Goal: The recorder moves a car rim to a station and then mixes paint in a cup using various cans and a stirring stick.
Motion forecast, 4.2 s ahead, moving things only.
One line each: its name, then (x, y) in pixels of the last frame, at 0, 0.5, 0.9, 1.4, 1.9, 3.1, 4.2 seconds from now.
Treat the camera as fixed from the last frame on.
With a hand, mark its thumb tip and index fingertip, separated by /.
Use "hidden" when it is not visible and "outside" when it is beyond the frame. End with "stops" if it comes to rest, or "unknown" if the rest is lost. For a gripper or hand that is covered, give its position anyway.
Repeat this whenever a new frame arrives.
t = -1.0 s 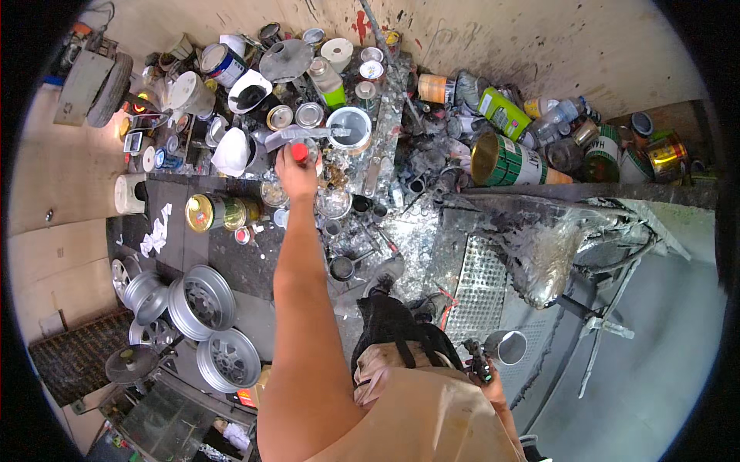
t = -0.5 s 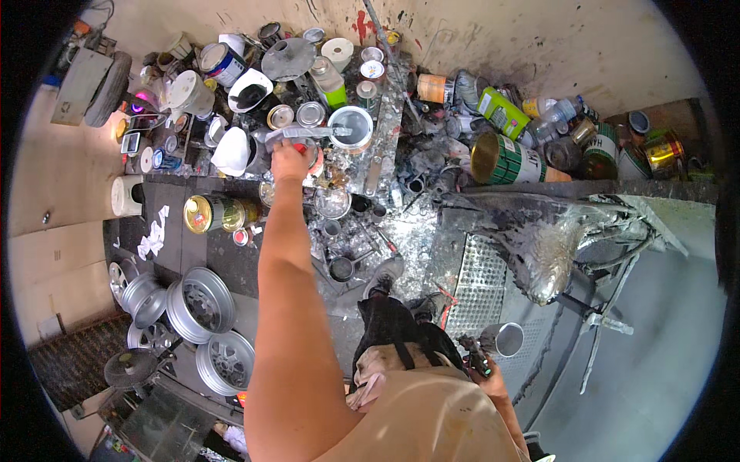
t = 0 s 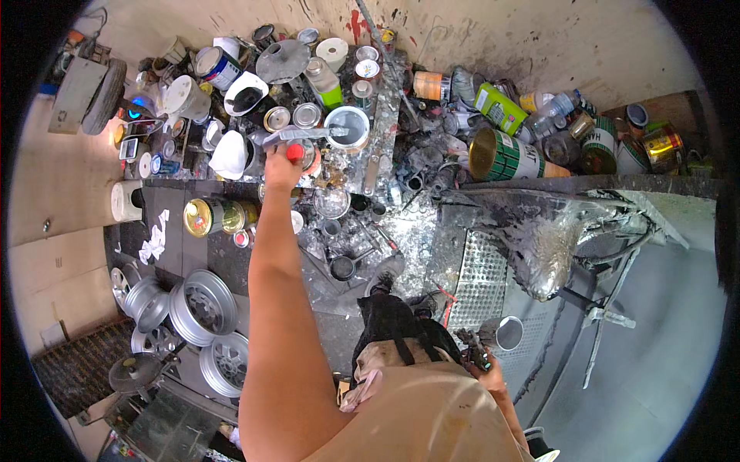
orange-labelled metal can: (306, 158) (306, 158) (306, 158) (306, 158) (306, 158) (321, 181) (542, 345)
red screw cap: (295, 151) (308, 151) (310, 151) (310, 154) (312, 153) (347, 169) hidden
spray gun with paint cup: (490, 342) (490, 341) (489, 343) (487, 344) (490, 342) (484, 337) (486, 291)
left hand: (306, 155)/(290, 145) (313, 154)/(295, 150) (310, 154)/(294, 148) (317, 159)/(299, 144) (319, 160)/(302, 146) (334, 191)/(296, 172) (509, 351)/(562, 321)
right hand: (467, 363)/(475, 350) (469, 363)/(476, 345) (467, 365)/(472, 349) (465, 366)/(468, 350) (467, 366)/(472, 352) (464, 360)/(466, 348) (471, 335)/(471, 317)

